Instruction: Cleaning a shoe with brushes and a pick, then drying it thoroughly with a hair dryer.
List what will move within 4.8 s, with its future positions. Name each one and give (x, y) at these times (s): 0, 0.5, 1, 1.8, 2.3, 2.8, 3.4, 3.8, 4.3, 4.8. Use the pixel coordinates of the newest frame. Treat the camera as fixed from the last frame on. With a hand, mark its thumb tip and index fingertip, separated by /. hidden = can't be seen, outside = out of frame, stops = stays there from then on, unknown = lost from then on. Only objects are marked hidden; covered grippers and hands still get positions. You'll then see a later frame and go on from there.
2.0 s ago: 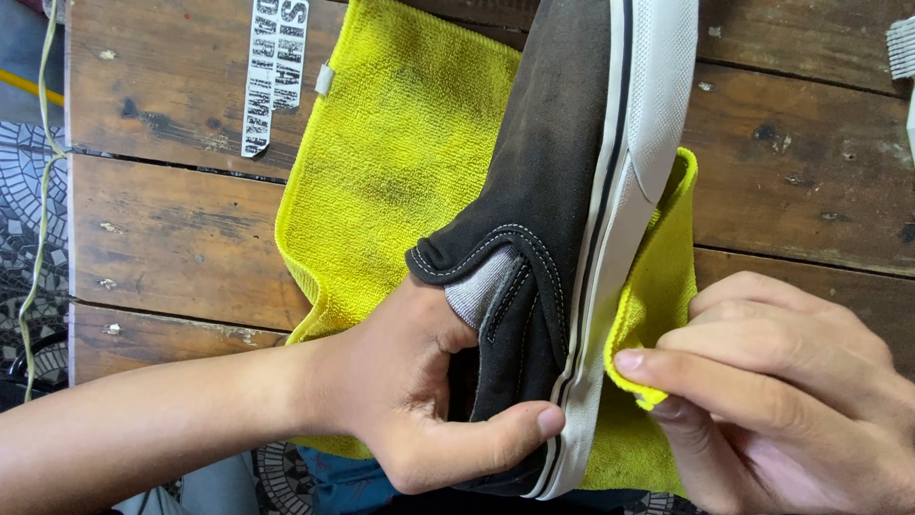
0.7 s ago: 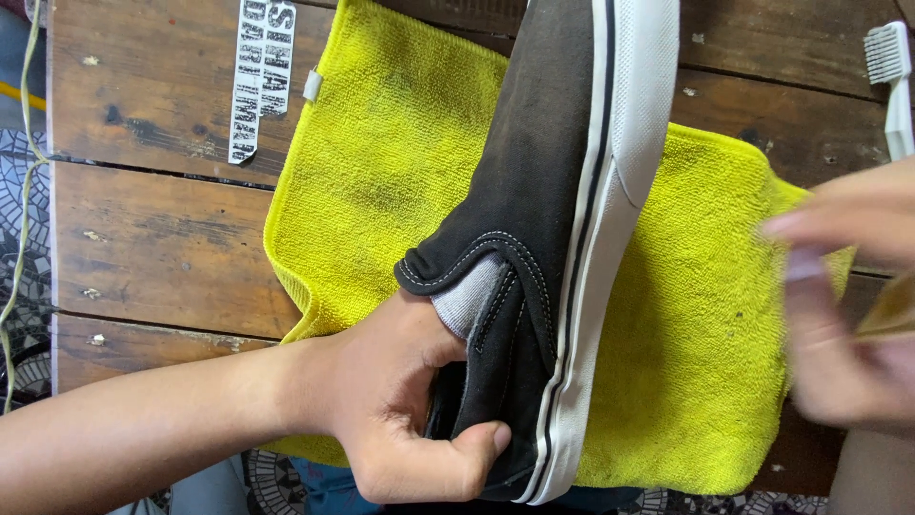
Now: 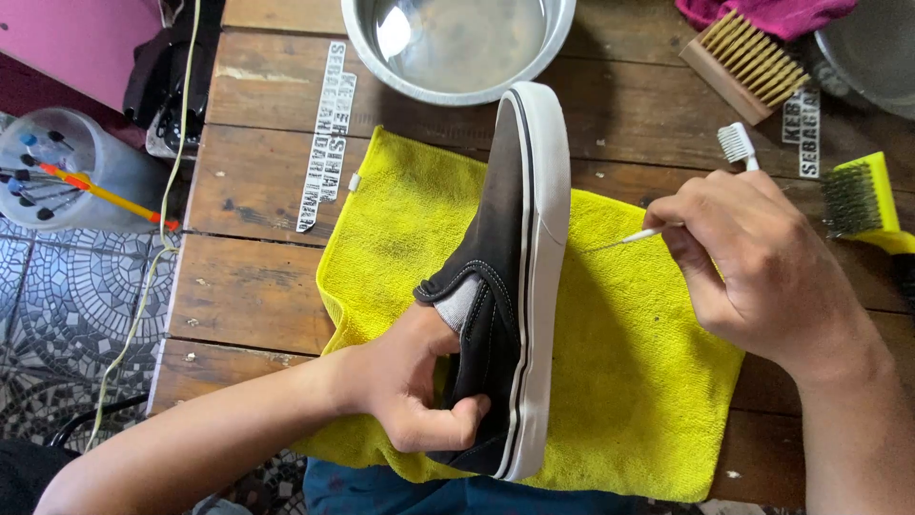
black slip-on shoe: (508, 279) (586, 238) (569, 214) (567, 216) stops
yellow microfiber towel: (572, 315) (501, 314) (471, 290) stops
metal pick with white handle: (650, 232) (664, 211) (678, 237) (720, 314) (713, 309) (698, 302) (698, 301) (699, 300) stops
left hand: (474, 393)/(472, 380) (539, 355)/(540, 346) (549, 319)/(534, 308) (538, 320)/(526, 316) (547, 326)/(543, 322) stops
right hand: (662, 237)/(650, 232) (626, 274)/(647, 237) outside (748, 293)/(657, 348) (675, 319)/(631, 360) (667, 309)/(628, 357) (667, 307)/(629, 357) (666, 305)/(631, 357) stops

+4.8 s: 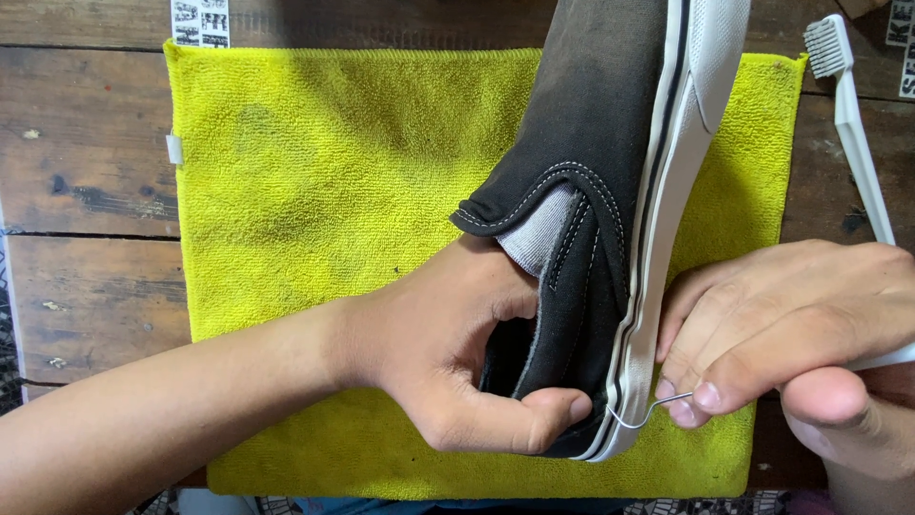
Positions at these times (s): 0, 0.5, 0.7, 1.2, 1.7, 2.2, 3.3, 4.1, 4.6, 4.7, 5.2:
metal pick with white handle: (865, 362) (867, 360) (824, 378) outside outside (894, 384) (812, 404) (859, 437) (656, 405) stops
left hand: (582, 402)/(571, 369) (580, 401)/(564, 369) (576, 402)/(554, 366) (580, 407)/(549, 380) (579, 407)/(559, 377) (591, 415)/(562, 382) (581, 405)/(594, 370) (583, 402)/(584, 381) stops
right hand: (834, 397)/(702, 411) (851, 392)/(711, 403) (876, 365)/(839, 379) (880, 183)/(837, 280) outside/(880, 166) outside/(776, 360) (772, 415)/(653, 443) (811, 461)/(714, 457) (786, 494)/(684, 479) (785, 491)/(686, 480) (792, 493)/(691, 476)

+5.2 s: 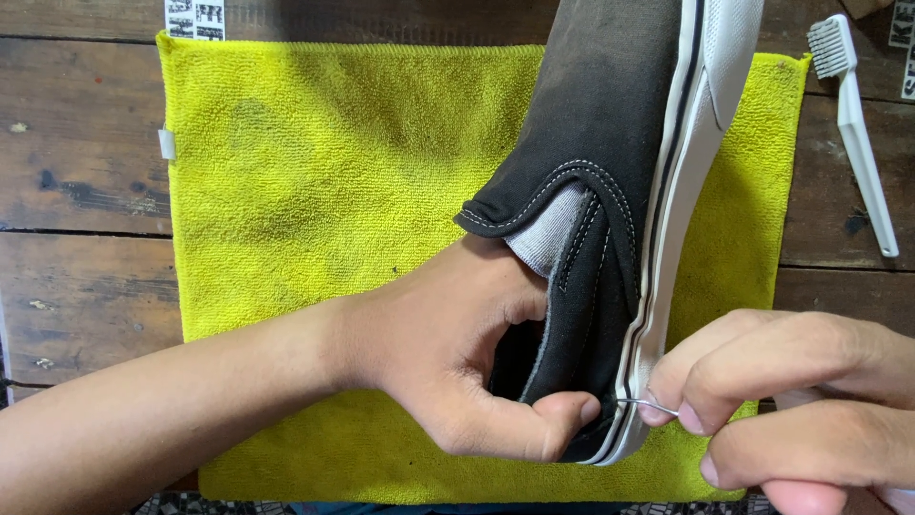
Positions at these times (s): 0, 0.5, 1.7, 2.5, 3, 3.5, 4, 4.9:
left hand: (595, 406)/(604, 388) (596, 405)/(599, 386) (593, 406)/(602, 383) (590, 403)/(586, 378) (593, 403)/(582, 381) (590, 405)/(599, 377) stops
right hand: (813, 501)/(703, 482) (789, 506)/(692, 486) (757, 510)/(694, 480) (750, 504)/(689, 473) (721, 508)/(683, 474) (763, 509)/(688, 474) (770, 510)/(690, 475) (777, 508)/(696, 475)

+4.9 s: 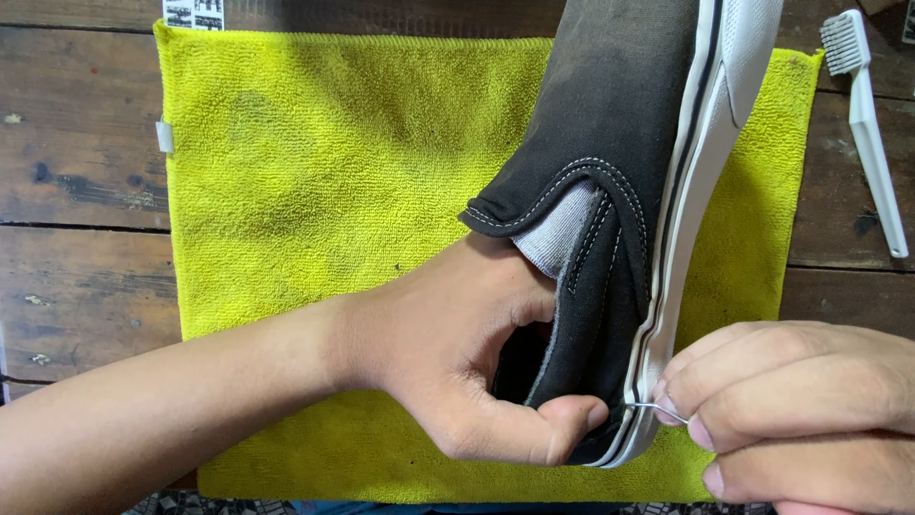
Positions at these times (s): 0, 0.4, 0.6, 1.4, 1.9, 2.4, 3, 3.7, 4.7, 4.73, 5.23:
metal pick with white handle: (682, 419) (681, 412) (681, 412) (684, 408) (681, 414) (683, 414) (680, 414) (669, 412) (673, 404) (672, 403) (676, 395)
right hand: outside/(703, 480) outside/(701, 473) (795, 513)/(704, 476) (803, 507)/(716, 474) (754, 513)/(705, 481) (841, 495)/(719, 468) (764, 514)/(709, 478) (823, 507)/(709, 481) (841, 502)/(736, 479) (848, 502)/(739, 479) (862, 498)/(743, 465)

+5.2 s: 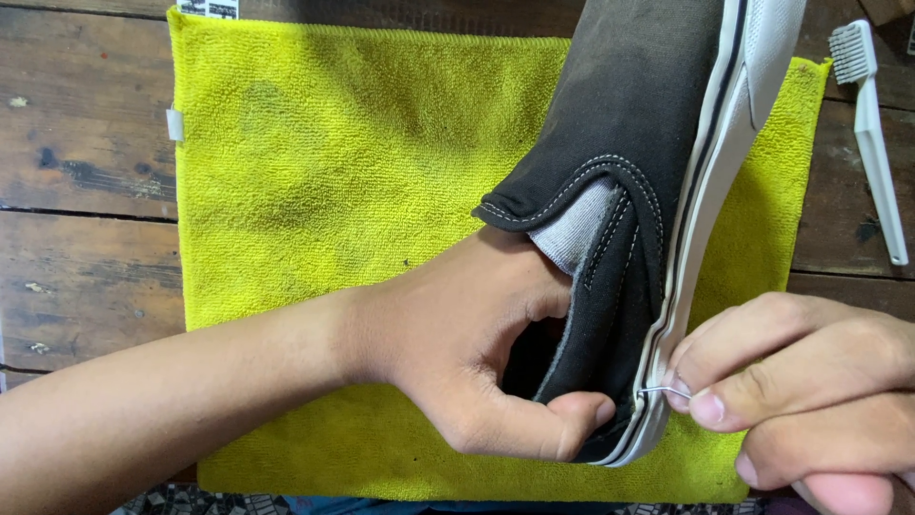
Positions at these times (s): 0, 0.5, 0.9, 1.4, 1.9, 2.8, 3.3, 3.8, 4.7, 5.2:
black slip-on shoe: (636, 195) (636, 198) (630, 180) (600, 187) (733, 231) stops
metal pick with white handle: (685, 396) (685, 413) (889, 316) (777, 28) (813, 31) outside outside outside (874, 109) (874, 109)
left hand: (607, 406)/(631, 376) (605, 408)/(626, 379) (623, 410)/(634, 369) outside (222, 484)/(252, 468) unknown
right hand: (874, 499)/(750, 467) (848, 514)/(739, 482) outside/(813, 323) (791, 59)/(748, 76) (793, 38)/outside (878, 123)/(900, 83) (863, 127)/(903, 97) (869, 133)/(893, 83) outside outside

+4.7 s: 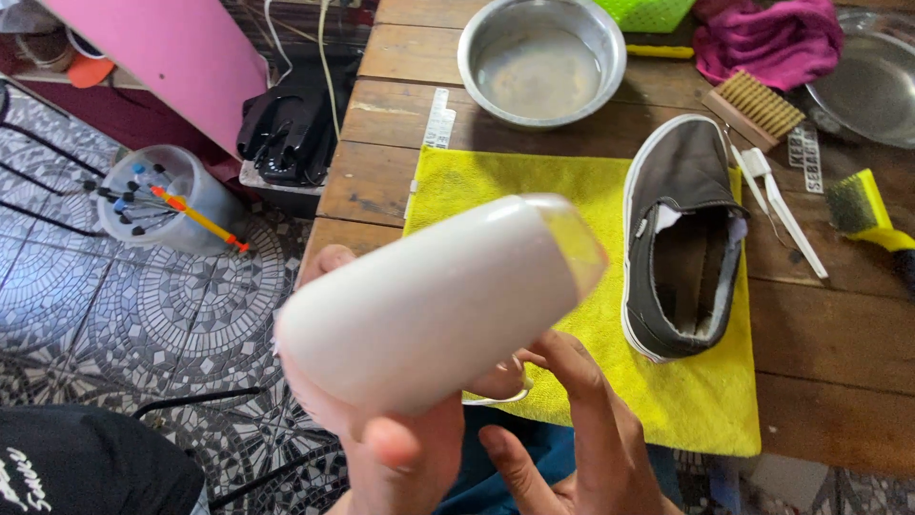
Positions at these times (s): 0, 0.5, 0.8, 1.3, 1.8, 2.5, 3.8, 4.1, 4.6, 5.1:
black slip-on shoe: (683, 236) (683, 236) (681, 237) (570, 234) (557, 226) (597, 227) (609, 235) (609, 231) stops
white and pink hair dryer: (429, 315) (902, 400) outside (852, 360) (812, 313) (871, 353) (729, 328) (699, 318) (679, 311) (655, 297)
left hand: (441, 444)/(409, 292) (671, 348)/(696, 326) (670, 383)/(668, 317) (487, 319)/(475, 286) (525, 325)/(471, 269) (545, 302)/(531, 220) (577, 340)/(527, 213) (577, 339)/(537, 228) stops
right hand: (492, 434)/(534, 331) (695, 406)/(724, 393) (794, 457)/(802, 386) (776, 411)/(751, 375) (790, 371)/(723, 360) (762, 379)/(726, 397) (646, 372)/(658, 363) (632, 364)/(643, 359) (620, 360)/(632, 350) (608, 357)/(626, 368)

